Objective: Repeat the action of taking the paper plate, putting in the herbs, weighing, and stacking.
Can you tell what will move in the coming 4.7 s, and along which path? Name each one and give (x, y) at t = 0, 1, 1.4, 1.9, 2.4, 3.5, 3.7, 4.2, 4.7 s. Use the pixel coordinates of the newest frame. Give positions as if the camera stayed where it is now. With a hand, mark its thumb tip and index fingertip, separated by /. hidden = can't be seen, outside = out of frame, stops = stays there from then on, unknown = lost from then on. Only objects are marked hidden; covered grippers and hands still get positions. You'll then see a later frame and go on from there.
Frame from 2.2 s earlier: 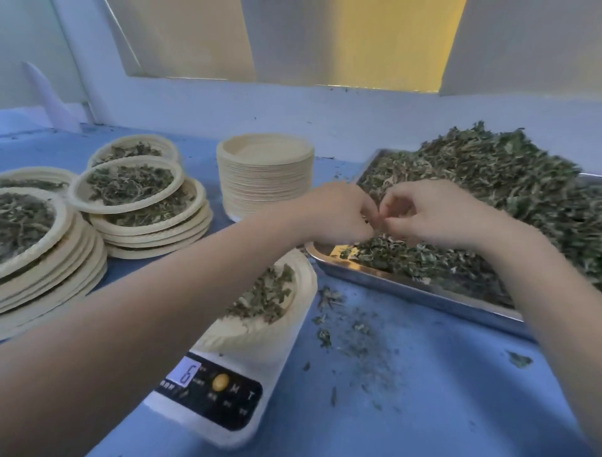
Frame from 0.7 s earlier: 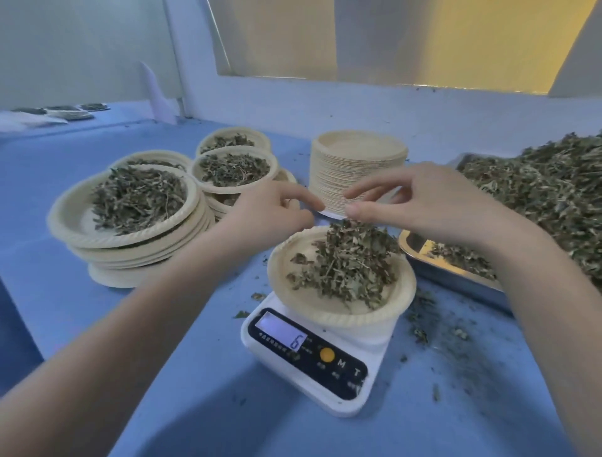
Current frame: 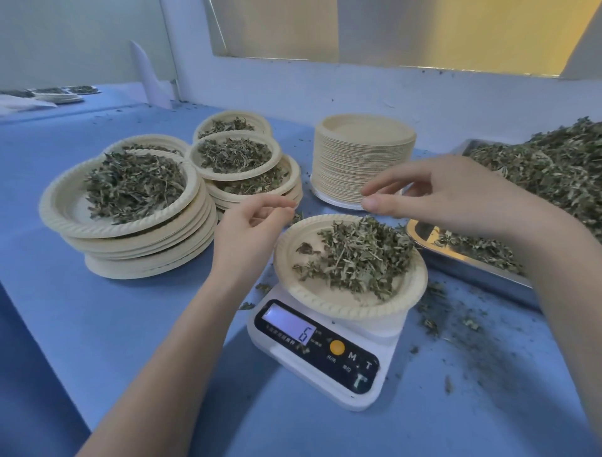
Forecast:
paper plate with dried herbs: (351, 266) (345, 254) (271, 170) (241, 131) (227, 139) stops
beige paper plate: hidden hidden hidden hidden hidden (370, 125) (371, 121) (389, 140) (351, 262)
left hand: (288, 208)/(297, 201) (304, 205)/(309, 205) (213, 112)/(221, 121) (204, 96)/(198, 115) (226, 77)/(205, 83) (321, 125)/(310, 114) (327, 116)/(315, 95) (323, 122)/(326, 71) (302, 239)/(291, 190)
right hand: (365, 195)/(354, 191) (396, 308)/(354, 187) (321, 198)/(311, 110) (272, 138)/(278, 111) (279, 126)/(273, 88) (401, 133)/(416, 123) (402, 124)/(427, 109) (434, 136)/(456, 86) (394, 256)/(397, 197)

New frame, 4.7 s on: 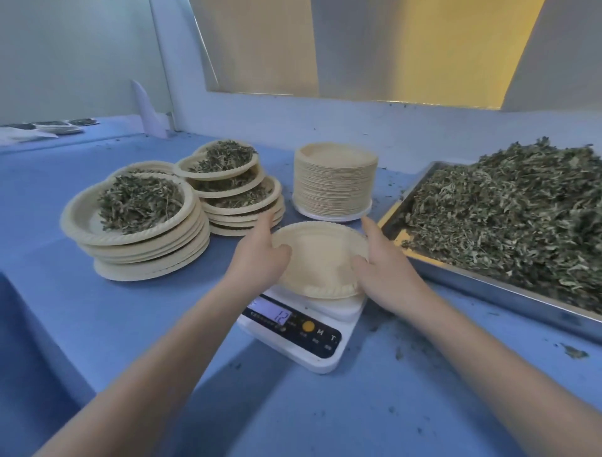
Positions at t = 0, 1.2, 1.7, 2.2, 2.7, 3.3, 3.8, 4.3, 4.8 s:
handful of dried herbs: hidden hidden hidden hidden hidden (489, 242) (490, 253) (477, 210) (359, 187)
left hand: (281, 243)/(272, 204) (287, 217)/(295, 188) (264, 217)/(265, 194) (252, 227)/(253, 220) (414, 200)/(434, 185) (461, 265)/(457, 210) (473, 283)/(483, 235) (462, 242)/(466, 206) (346, 225)/(360, 199)
right hand: (355, 254)/(358, 207) (318, 265)/(335, 207) (320, 342)/(311, 226) (321, 344)/(313, 232) (388, 244)/(390, 196) (498, 266)/(517, 217) (483, 287)/(473, 233) (465, 238)/(454, 193) (349, 218)/(337, 179)

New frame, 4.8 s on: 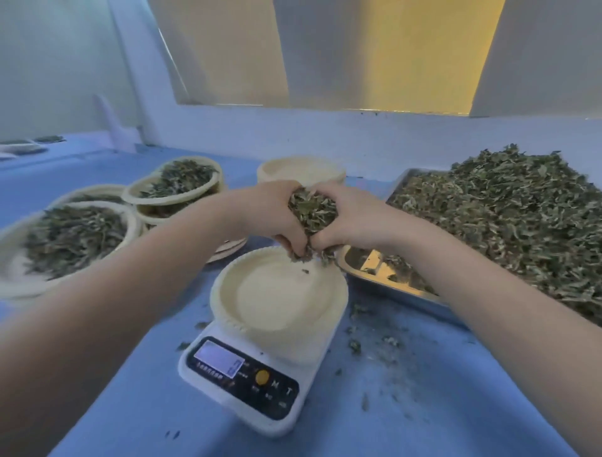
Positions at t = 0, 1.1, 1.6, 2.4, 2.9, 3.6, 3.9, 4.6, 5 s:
handful of dried herbs: (312, 213) (275, 292) stops
small clump of dried herbs: hidden hidden (268, 266) (273, 224) (267, 230) (271, 230) (280, 223) hidden hidden
left hand: (304, 254)/(319, 224) (220, 244)/(234, 229) (212, 242)/(226, 230) (224, 252)/(236, 235) (225, 251)/(237, 235) (224, 254)/(239, 236) (229, 253)/(239, 235) (232, 259)/(243, 242) (254, 266)/(259, 247)
right hand: (307, 245)/(295, 202) (259, 249)/(256, 232) (243, 271)/(245, 260) (262, 211)/(260, 208) (255, 218)/(257, 219) (247, 219)/(253, 225) (260, 208)/(265, 215) (322, 219)/(332, 219) (338, 352)/(288, 245)

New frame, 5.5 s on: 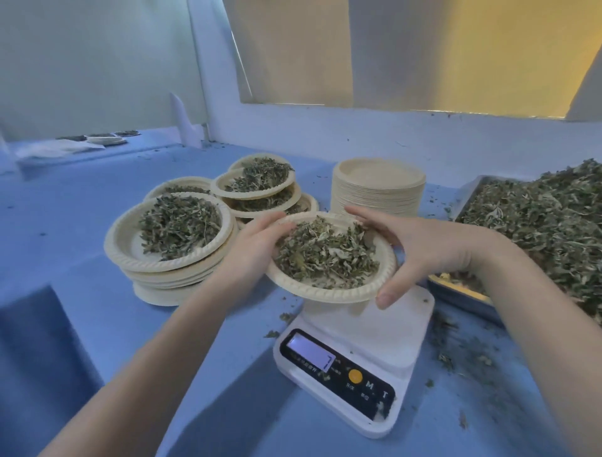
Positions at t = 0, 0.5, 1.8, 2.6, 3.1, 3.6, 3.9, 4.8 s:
beige paper plate: (329, 257) (124, 179) (94, 221) stops
beige paper plate: hidden hidden hidden (379, 173) (387, 146) (380, 215) (366, 287) (362, 296)
handful of dried herbs: (325, 253) (118, 175) (95, 220) stops
left hand: (292, 223)/(293, 215) (47, 183)/(67, 172) (83, 161)/(88, 152) (344, 166)/(336, 167) (344, 146)/(350, 154) (318, 205)/(324, 209) (311, 275)/(315, 267) (303, 266)/(309, 266)
right hand: (379, 310)/(336, 207) (164, 200)/(125, 139) (113, 183)/(92, 154) (394, 156)/(398, 164) (431, 149)/(429, 146) (444, 214)/(457, 218) (416, 288)/(420, 293) (366, 314)/(375, 257)

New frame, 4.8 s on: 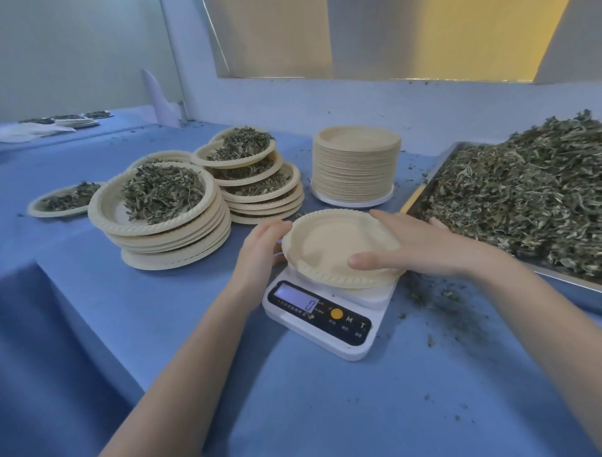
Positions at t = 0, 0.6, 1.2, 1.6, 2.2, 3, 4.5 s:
beige paper plate: (342, 248) (347, 229) stops
handful of dried herbs: hidden hidden (538, 214) (522, 204) (532, 173) (347, 234) (341, 241)
left hand: (287, 225)/(292, 224) (318, 196)/(303, 169) (520, 237)/(499, 185) (505, 234)/(511, 183) (517, 193)/(531, 161) (347, 219)/(376, 181) (329, 187)/(356, 174)
right hand: (345, 258)/(354, 213) (385, 289)/(381, 192) (539, 243)/(551, 184) (520, 226)/(526, 186) (525, 187)/(530, 164) (348, 207)/(350, 193) (332, 202)/(330, 187)

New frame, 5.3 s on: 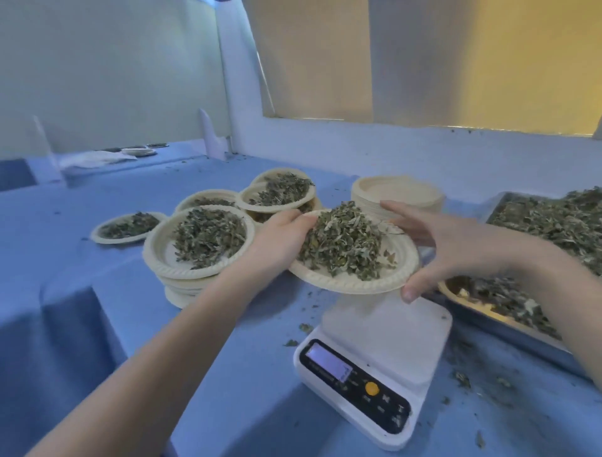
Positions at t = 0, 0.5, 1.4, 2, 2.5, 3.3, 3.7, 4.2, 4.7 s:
beige paper plate: (350, 254) (174, 171) (136, 220) (127, 218) stops
beige paper plate: hidden hidden hidden hidden (402, 188) (408, 158) (397, 237) (385, 311) (383, 310)
handful of dried herbs: (344, 243) (152, 158) (126, 213) stops
left hand: (314, 210)/(317, 221) (116, 153)/(119, 162) (89, 212)/(89, 219) (189, 142)/(197, 142) (369, 178)/(362, 174) (363, 160)/(373, 157) (340, 229)/(345, 220) (342, 283)/(332, 266) (335, 275)/(321, 255)
right hand: (407, 306)/(369, 200) (204, 182)/(199, 140) (150, 201)/(153, 207) (195, 139)/(206, 130) (441, 179)/(443, 182) (449, 164)/(456, 158) (448, 235)/(454, 244) (425, 293)/(436, 284) (414, 276)/(427, 261)

